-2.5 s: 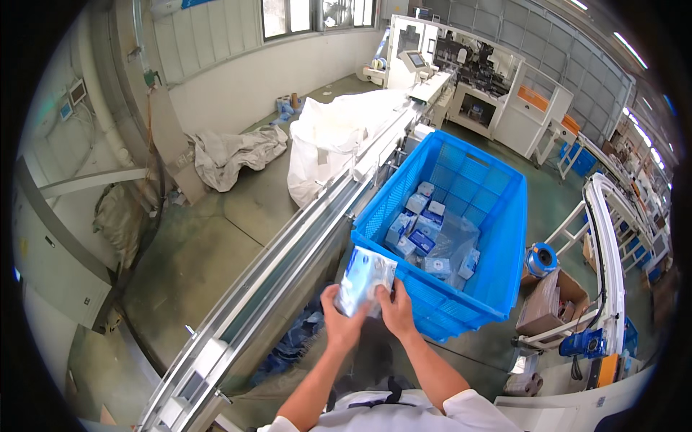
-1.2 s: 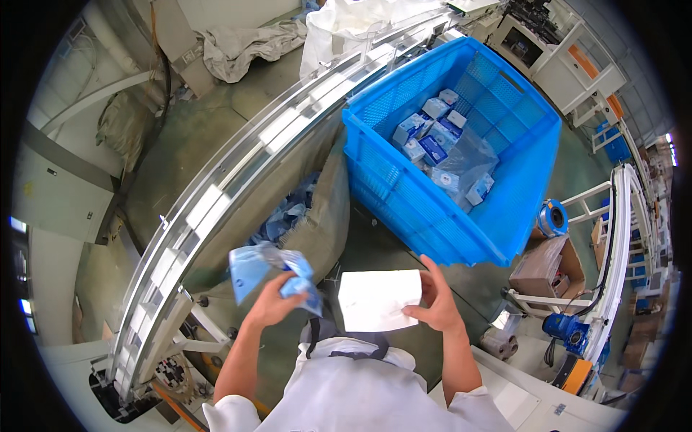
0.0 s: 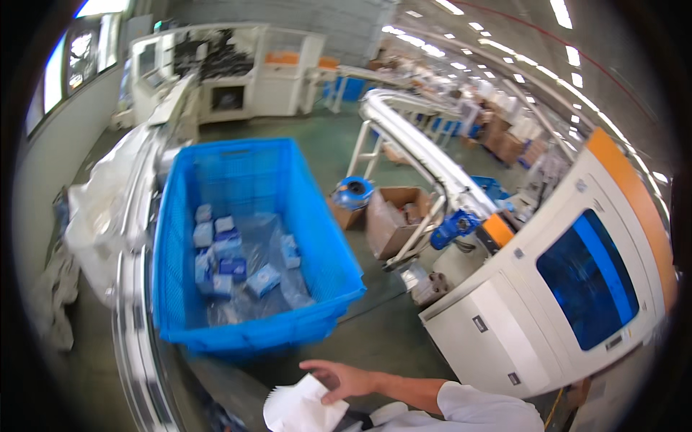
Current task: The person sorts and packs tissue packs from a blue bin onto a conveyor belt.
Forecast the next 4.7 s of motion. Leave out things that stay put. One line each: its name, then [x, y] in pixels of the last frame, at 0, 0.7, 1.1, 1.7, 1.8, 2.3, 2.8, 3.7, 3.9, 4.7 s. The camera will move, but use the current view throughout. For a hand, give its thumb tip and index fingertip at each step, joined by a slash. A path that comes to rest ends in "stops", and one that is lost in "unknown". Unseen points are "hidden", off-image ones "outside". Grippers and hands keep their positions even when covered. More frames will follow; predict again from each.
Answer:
tissue pack (white stack in light blue wrap): [303, 408] outside outside outside outside outside hidden hidden hidden hidden
tissue pack (white stack in light blue wrap): [202, 269] [202, 269] [202, 269] [202, 269] [202, 269] [202, 269] [218, 271] [176, 343] [204, 400] [244, 431]
left hand: [227, 427]/[219, 427] outside outside unknown
right hand: [327, 399]/[305, 364] [328, 420]/[288, 390] outside/[254, 422] outside outside [208, 332]/[203, 333] [216, 273]/[223, 280] [257, 208]/[251, 212] [192, 362]/[182, 355] [250, 420]/[239, 409]

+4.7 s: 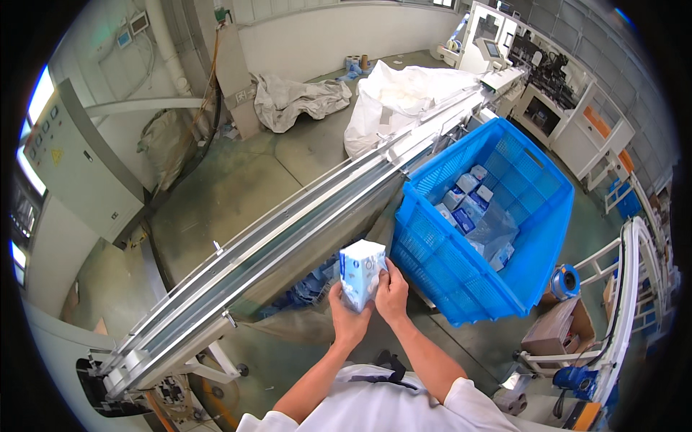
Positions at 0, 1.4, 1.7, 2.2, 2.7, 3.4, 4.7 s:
tissue pack (white stack in light blue wrap): [361, 274] [380, 293] [380, 319] [403, 289] [388, 324] [264, 300] [206, 266]
left hand: [369, 304]/[340, 285] [339, 280]/[335, 281] [345, 280]/[340, 279] [330, 283]/[328, 284] [337, 305]/[364, 302] [265, 311]/[268, 286] [201, 281]/[211, 278]
right hand: [383, 271]/[385, 261] [404, 315]/[422, 284] [399, 341]/[420, 322] [424, 320]/[438, 280] [410, 330]/[411, 287] [361, 277]/[356, 266] [225, 265]/[230, 246]

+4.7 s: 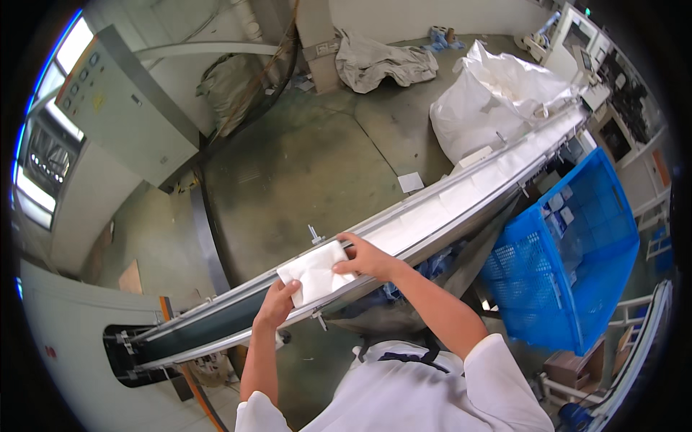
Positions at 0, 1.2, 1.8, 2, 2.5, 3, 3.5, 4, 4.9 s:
tissue pack (white stack in light blue wrap): hidden [543, 256] [600, 231] [579, 239] [513, 281] [534, 325] [533, 358] [505, 373] [494, 391]
left hand: [298, 281]/[304, 272] [488, 253]/[471, 249] [592, 217]/[581, 208] [562, 219]/[550, 212] [487, 299]/[474, 267] [516, 340]/[501, 312] [513, 363]/[492, 343] [483, 380]/[472, 354] [466, 395]/[471, 378]
right hand: [336, 268]/[337, 239] [535, 273]/[543, 263] [614, 229]/[608, 220] [596, 232]/[583, 222] [521, 283]/[523, 267] [526, 331]/[525, 312] [530, 346]/[530, 330] [508, 352]/[508, 356] [512, 331]/[508, 335]

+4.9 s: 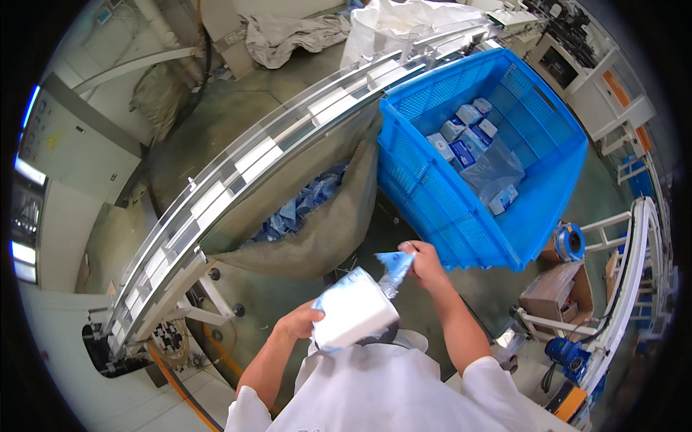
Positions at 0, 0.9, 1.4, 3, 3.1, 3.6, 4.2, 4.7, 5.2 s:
tissue pack (white stack in light blue wrap): [353, 310] [352, 230] [342, 228] [354, 260] [350, 259] [300, 210] [236, 174] [225, 150] [222, 164]
torn blue plastic wrapper: [391, 270] [286, 208] [295, 246] hidden hidden hidden hidden hidden hidden
left hand: [323, 317]/[349, 302] [281, 223]/[276, 205] [294, 249]/[289, 245] [341, 265]/[338, 245] [335, 262]/[333, 243] [225, 197]/[240, 193] [196, 170]/[217, 166] [186, 154]/[193, 150] [202, 144]/[235, 143]
right hand: [403, 245]/[398, 251] [364, 232]/[388, 211] [346, 251]/[381, 205] [407, 235]/[372, 237] [401, 235]/[371, 235] [316, 202]/[337, 166] [244, 160]/[258, 130] [234, 133]/[246, 99] [241, 138]/[240, 107]

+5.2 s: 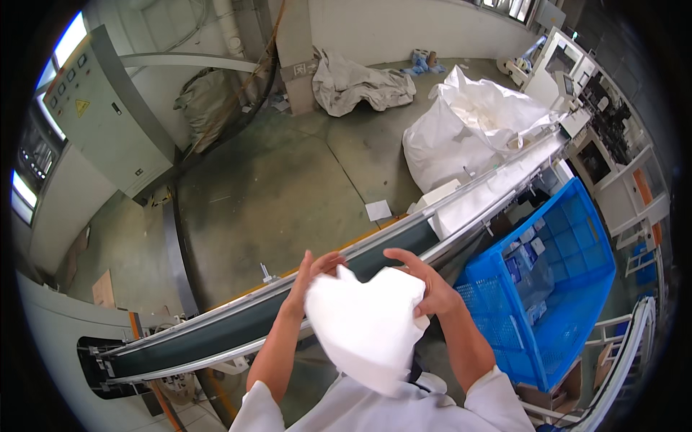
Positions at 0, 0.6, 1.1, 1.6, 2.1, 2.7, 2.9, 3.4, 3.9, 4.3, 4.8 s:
tissue pack (white stack in light blue wrap): [365, 322] [401, 237] [393, 238] hidden hidden hidden hidden hidden hidden hidden hidden
tissue pack (white stack in light blue wrap): [496, 263] [496, 263] [496, 263] [491, 265] [524, 269] [471, 368] [462, 349] [443, 415] [452, 412] [457, 372] [443, 366]
torn blue plastic wrapper: hidden hidden hidden hidden hidden hidden hidden [468, 388] [420, 395] [345, 336] hidden
left hand: [305, 251]/[343, 257] [386, 240]/[385, 234] [378, 243]/[372, 253] [402, 324]/[392, 318] [446, 321]/[443, 312] [472, 354]/[467, 339] [451, 361]/[438, 345] [440, 426]/[433, 405] [429, 421]/[432, 397] [380, 339]/[376, 328] [365, 330]/[358, 325]
right hand: [399, 305]/[386, 247] [416, 229]/[414, 211] [526, 260]/[519, 257] [483, 277]/[497, 269] [525, 287]/[534, 271] [515, 345]/[505, 334] [496, 359]/[487, 347] [457, 385]/[454, 383] [465, 418]/[474, 379] [474, 374]/[484, 346] [455, 377]/[474, 351]

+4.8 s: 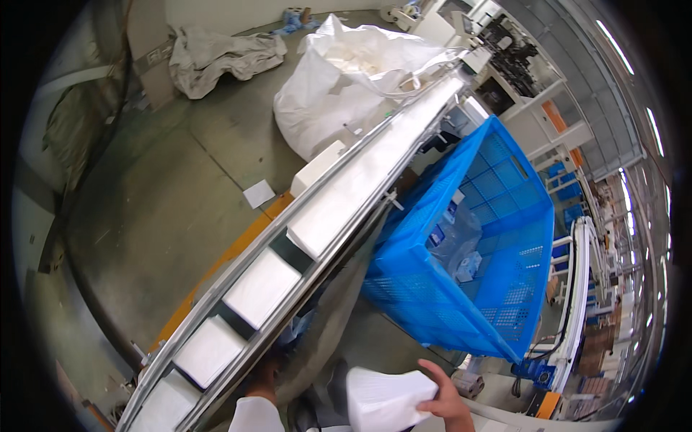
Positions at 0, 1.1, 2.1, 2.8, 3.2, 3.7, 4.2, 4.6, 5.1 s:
tissue pack (white stack in light blue wrap): [389, 400] outside outside outside [375, 411] [345, 403] [322, 404] [315, 402] [333, 404]
left hand: [285, 344]/[277, 339] [403, 404]/[399, 387] outside outside/[389, 427] outside/[322, 399] [331, 425]/[299, 381] [299, 411]/[279, 381] [261, 389]/[271, 374] [307, 419]/[302, 384]
right hand: [409, 406]/[420, 362] outside/[489, 395] [469, 382]/[455, 368] [462, 384]/[423, 390] [398, 416]/[402, 365] [369, 412]/[376, 365] [344, 413]/[349, 373] [339, 415]/[347, 372] [356, 412]/[359, 366]

